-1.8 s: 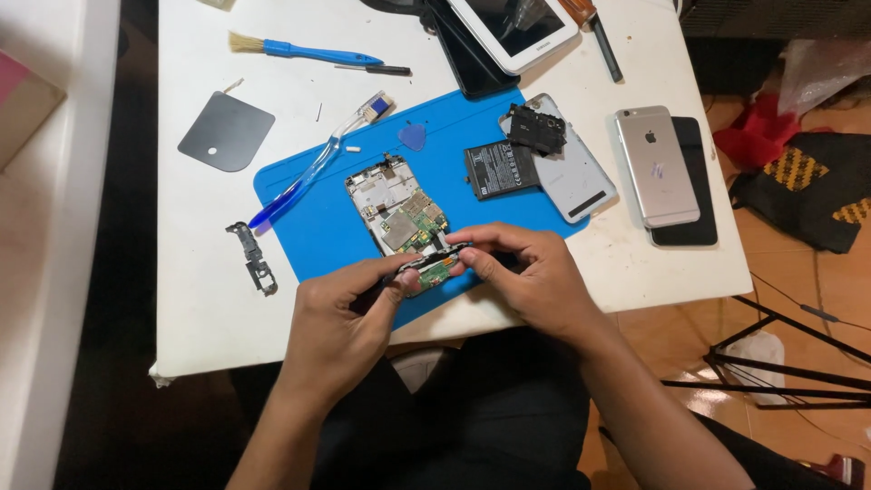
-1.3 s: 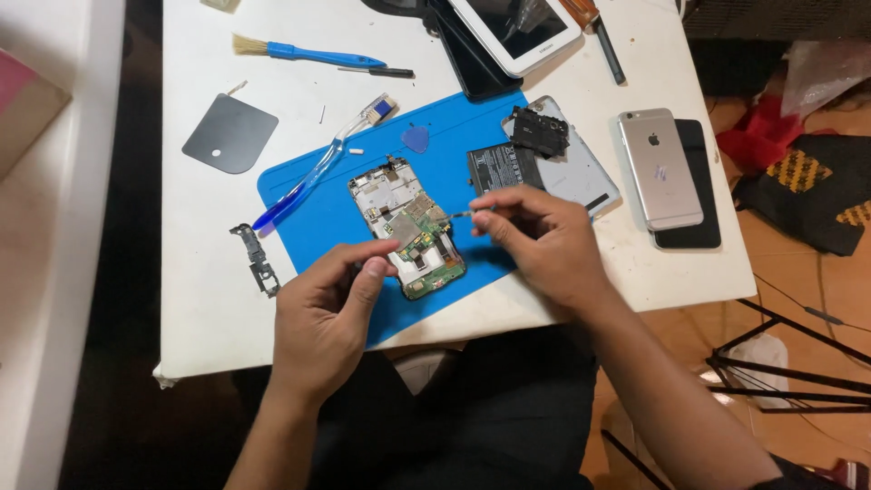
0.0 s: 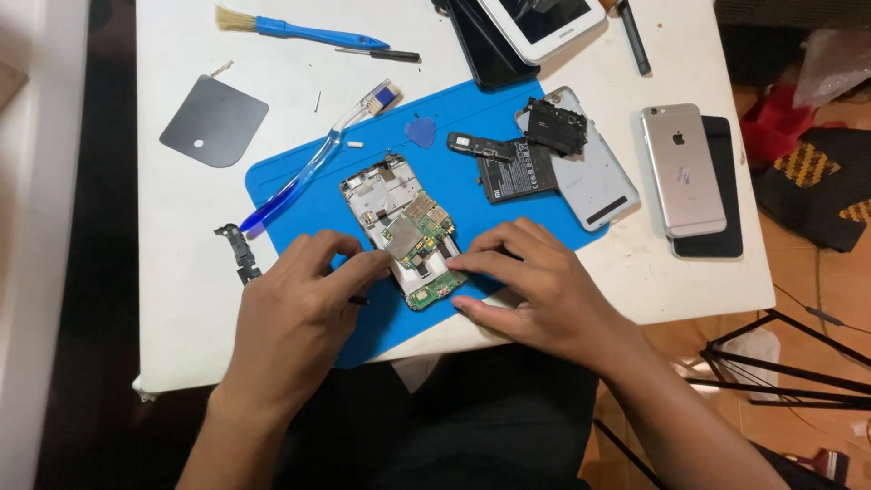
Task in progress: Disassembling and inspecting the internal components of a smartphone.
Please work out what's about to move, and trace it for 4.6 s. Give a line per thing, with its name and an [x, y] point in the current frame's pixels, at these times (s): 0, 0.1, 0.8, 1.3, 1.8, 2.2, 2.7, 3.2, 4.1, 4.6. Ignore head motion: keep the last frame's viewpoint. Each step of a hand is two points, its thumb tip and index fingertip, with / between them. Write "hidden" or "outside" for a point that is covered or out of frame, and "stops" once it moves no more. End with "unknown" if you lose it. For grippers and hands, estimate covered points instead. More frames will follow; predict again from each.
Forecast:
opened smartphone chassis: [404, 231] [400, 234] [386, 258] [388, 262] [389, 258] [389, 259] [388, 260] [385, 259] [422, 259] [461, 345]
green motherboard: [412, 230] [408, 230] [390, 256] [374, 258] [346, 243] [343, 241] [338, 241] [336, 244] [361, 249] [372, 318]
thin black precision screwdriver: [357, 299] [358, 302] [349, 323] [349, 323] [338, 322] [333, 319] [325, 323] [265, 345] [293, 301] [279, 341]
left hand: [343, 283]/[382, 259] [354, 278]/[382, 262] [394, 298]/[363, 254] [412, 308]/[362, 244] [359, 271]/[339, 241] [352, 266]/[325, 226] [343, 267]/[313, 220] [201, 357]/[273, 326] [300, 271]/[329, 244] [239, 392]/[301, 358]
right hand: [452, 303]/[449, 263] [453, 303]/[447, 261] [416, 310]/[431, 209] [455, 252]/[395, 227] [469, 262]/[449, 237] [464, 262]/[443, 255] [441, 311]/[440, 231] [434, 329]/[451, 230] [477, 283]/[473, 229] [550, 387]/[528, 309]

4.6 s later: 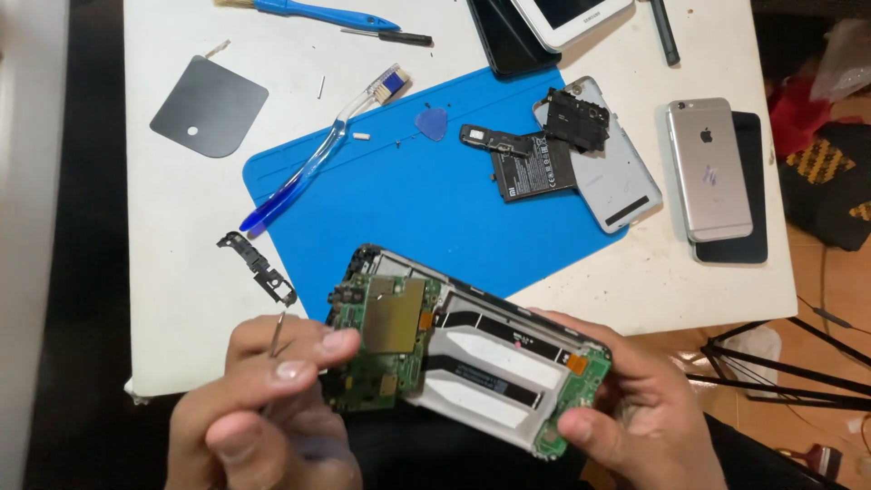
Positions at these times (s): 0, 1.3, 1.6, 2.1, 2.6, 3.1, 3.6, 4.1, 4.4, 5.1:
opened smartphone chassis: [470, 354] [531, 433] [534, 433] [534, 434] [532, 415] [494, 403] [485, 382] [485, 342] [494, 341] [494, 341]
green motherboard: [381, 340] [462, 370] [473, 374] [469, 376] [459, 364] [424, 403] [422, 392] [426, 322] [436, 322] [441, 321]
thin black precision screwdriver: [272, 361] [372, 346] [386, 350] [387, 352] [374, 350] [349, 383] [312, 386] [513, 379] [518, 382] [520, 376]
left hand: [226, 425]/[297, 379] [366, 321]/[423, 316] [387, 324]/[441, 322] [386, 329]/[439, 322] [374, 330]/[422, 319] [357, 436]/[388, 381] [318, 444]/[349, 381] [510, 393]/[509, 372] [520, 398]/[516, 372] [520, 410]/[537, 365]
right hand: [567, 405]/[539, 314] outside/[606, 444] outside/[638, 481] outside/[662, 475] outside/[643, 422] outside/[540, 338] [517, 460]/[537, 343] [509, 424]/[519, 320] [526, 460]/[522, 302] [523, 460]/[538, 286]

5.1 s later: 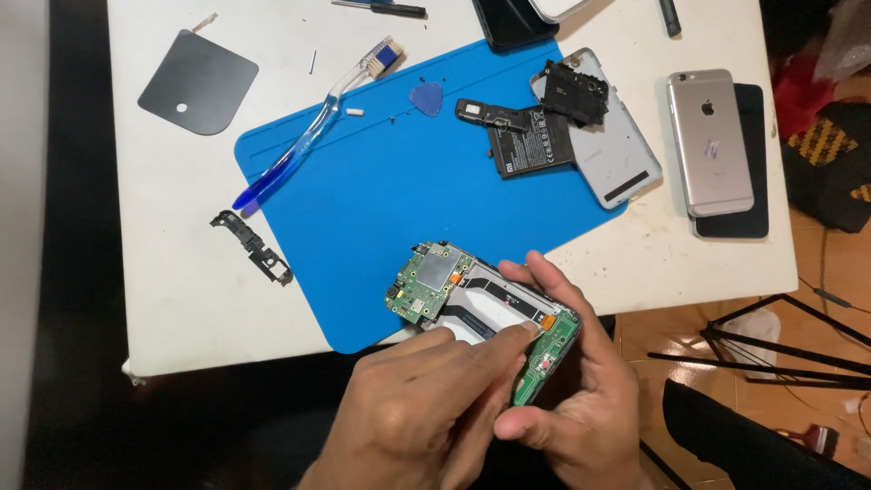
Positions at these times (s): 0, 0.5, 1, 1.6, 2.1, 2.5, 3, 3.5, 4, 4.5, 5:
opened smartphone chassis: [487, 312] [487, 310] [487, 310] [482, 305] [479, 305] [478, 300] [477, 299] [477, 297] [478, 282] [436, 261] [412, 222]
green motherboard: [426, 282] [428, 279] [427, 279] [424, 275] [422, 275] [420, 273] [421, 273] [418, 270] [424, 264] [378, 226] [373, 181]
thin black precision screwdriver: [514, 345] [516, 340] [517, 344] [520, 335] hidden hidden hidden [482, 319] [356, 281] [303, 237] [315, 184]
left hand: [514, 381]/[532, 335] [512, 355]/[526, 320] [514, 364]/[524, 333] [515, 367]/[520, 318] [511, 359]/[516, 324] [510, 346]/[515, 321] [512, 347]/[516, 326] [486, 326]/[497, 300] [365, 273]/[371, 264] [322, 226]/[323, 208] [321, 179]/[324, 169]
right hand: [516, 429]/[534, 258] [514, 432]/[537, 252] [518, 440]/[550, 246] [502, 433]/[523, 255] [506, 436]/[513, 260] [510, 425]/[504, 255] [514, 426]/[509, 265] [513, 416]/[517, 252] [543, 291]/[527, 245] [472, 323]/[484, 230] [461, 286]/[465, 216]

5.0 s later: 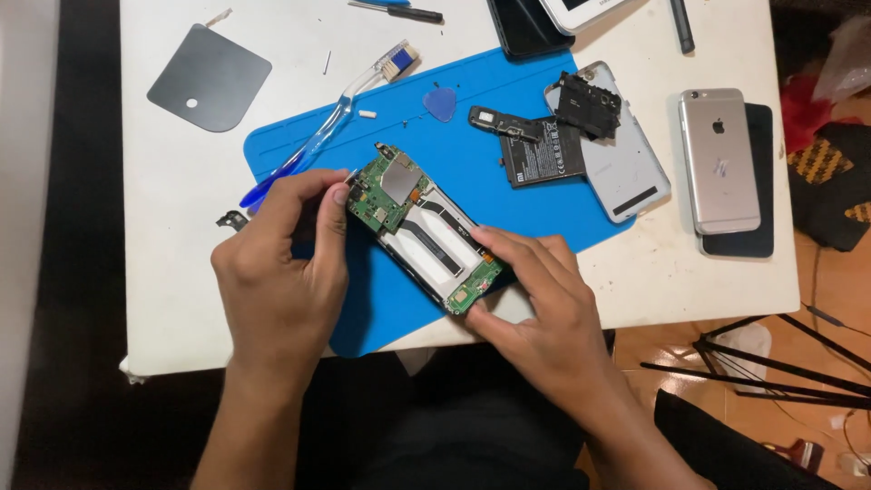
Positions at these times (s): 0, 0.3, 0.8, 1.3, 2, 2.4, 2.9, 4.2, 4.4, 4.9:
opened smartphone chassis: [425, 234] [424, 229] [421, 230] [422, 228] [420, 231] [419, 227] [420, 229] [405, 214] stops
green motherboard: [388, 192] [387, 190] [385, 191] [388, 191] [387, 192] [385, 189] [385, 189] [388, 167] stops
thin black precision screwdriver: [332, 193] hidden hidden hidden [385, 284] [355, 295] [345, 286] [378, 299] [369, 299] [343, 299]
left hand: [338, 189]/[342, 179] [339, 190]/[342, 180] [394, 263]/[404, 247] [412, 307]/[420, 299] [399, 294]/[411, 268] [394, 292]/[397, 271] [388, 290]/[386, 271] [420, 296]/[412, 288] [420, 302]/[423, 306] [382, 291]/[372, 280]
right hand: [469, 299]/[477, 230] [470, 291]/[478, 230] [454, 310]/[460, 258] [455, 306]/[464, 257] [453, 314]/[462, 256] [458, 315]/[442, 304] [453, 317]/[465, 300] [450, 288]/[452, 255] [448, 287]/[451, 256] [449, 289]/[459, 263]

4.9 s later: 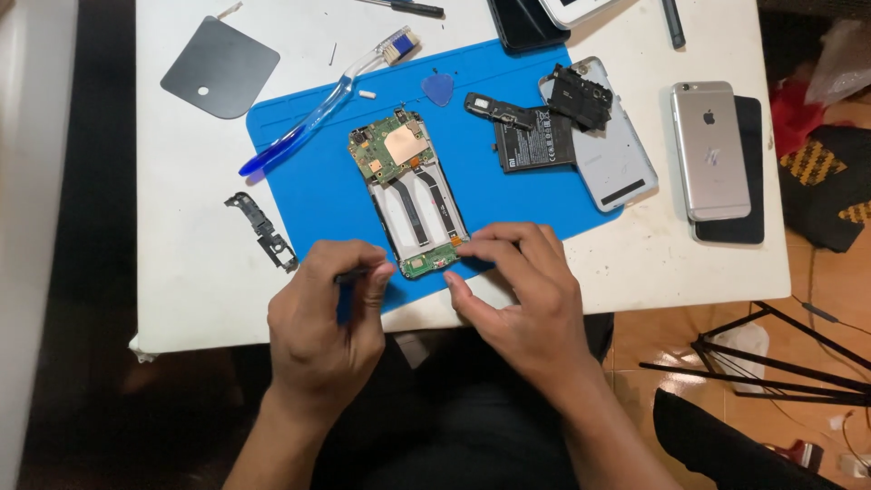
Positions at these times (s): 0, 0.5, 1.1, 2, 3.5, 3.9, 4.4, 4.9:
opened smartphone chassis: [410, 196] [410, 197] [408, 195] [412, 191] [425, 186] stops
green motherboard: [392, 148] [392, 148] [392, 148] [397, 142] [414, 132] stops
thin black precision screwdriver: [348, 276] [378, 275] [377, 279] [360, 263] hidden hidden hidden hidden
left hand: [385, 270]/[376, 259] [411, 272]/[400, 258] [412, 268]/[403, 257] [393, 261]/[386, 263] [405, 275]/[406, 272] [398, 276]/[388, 285] [396, 271]/[392, 281] [397, 272]/[404, 276]
right hand: [451, 273]/[460, 247] [447, 281]/[452, 261] [452, 271]/[455, 222] [443, 264]/[444, 239] [413, 264]/[414, 241] [420, 265]/[416, 243] [421, 264]/[415, 244] [424, 268]/[409, 238]

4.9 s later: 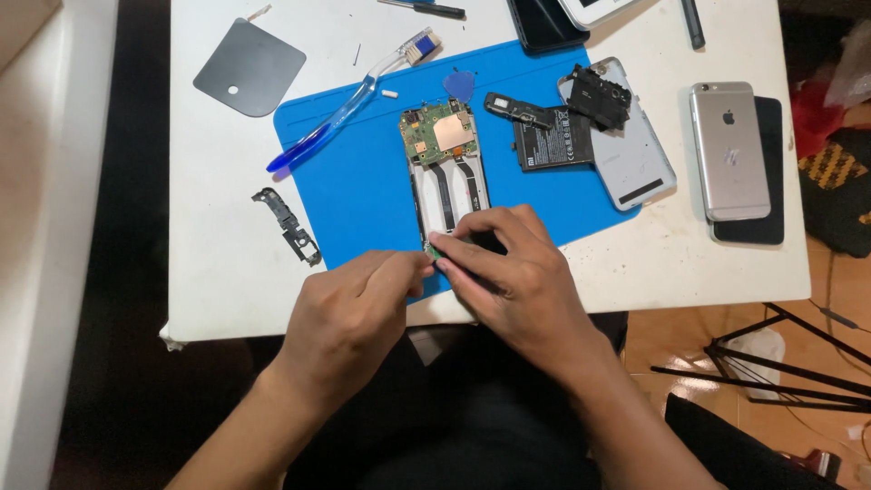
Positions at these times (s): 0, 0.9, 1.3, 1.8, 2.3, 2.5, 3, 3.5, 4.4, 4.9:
opened smartphone chassis: [446, 184] [448, 183] [445, 184] [459, 189] [460, 194] [461, 192] [464, 192] [467, 192] [473, 211] [472, 215]
green motherboard: [438, 133] [438, 133] [438, 133] [445, 142] [439, 148] [445, 147] [458, 180] [466, 189] [479, 210] [480, 212]
left hand: [416, 265]/[423, 270] [426, 263]/[396, 288] [424, 261]/[409, 284] [367, 230]/[363, 178] [411, 152]/[374, 141] [436, 150]/[403, 139] [452, 219]/[453, 190] [416, 143]/[412, 125] [419, 146]/[410, 149] [401, 125]/[391, 140]
right hand: [442, 263]/[429, 233] [439, 262]/[435, 233] [442, 261]/[435, 235] [441, 247]/[472, 251] [443, 254]/[501, 184] [443, 253]/[500, 184] [450, 257]/[502, 165] [446, 255]/[514, 182] [468, 251]/[495, 193] [462, 261]/[494, 191]

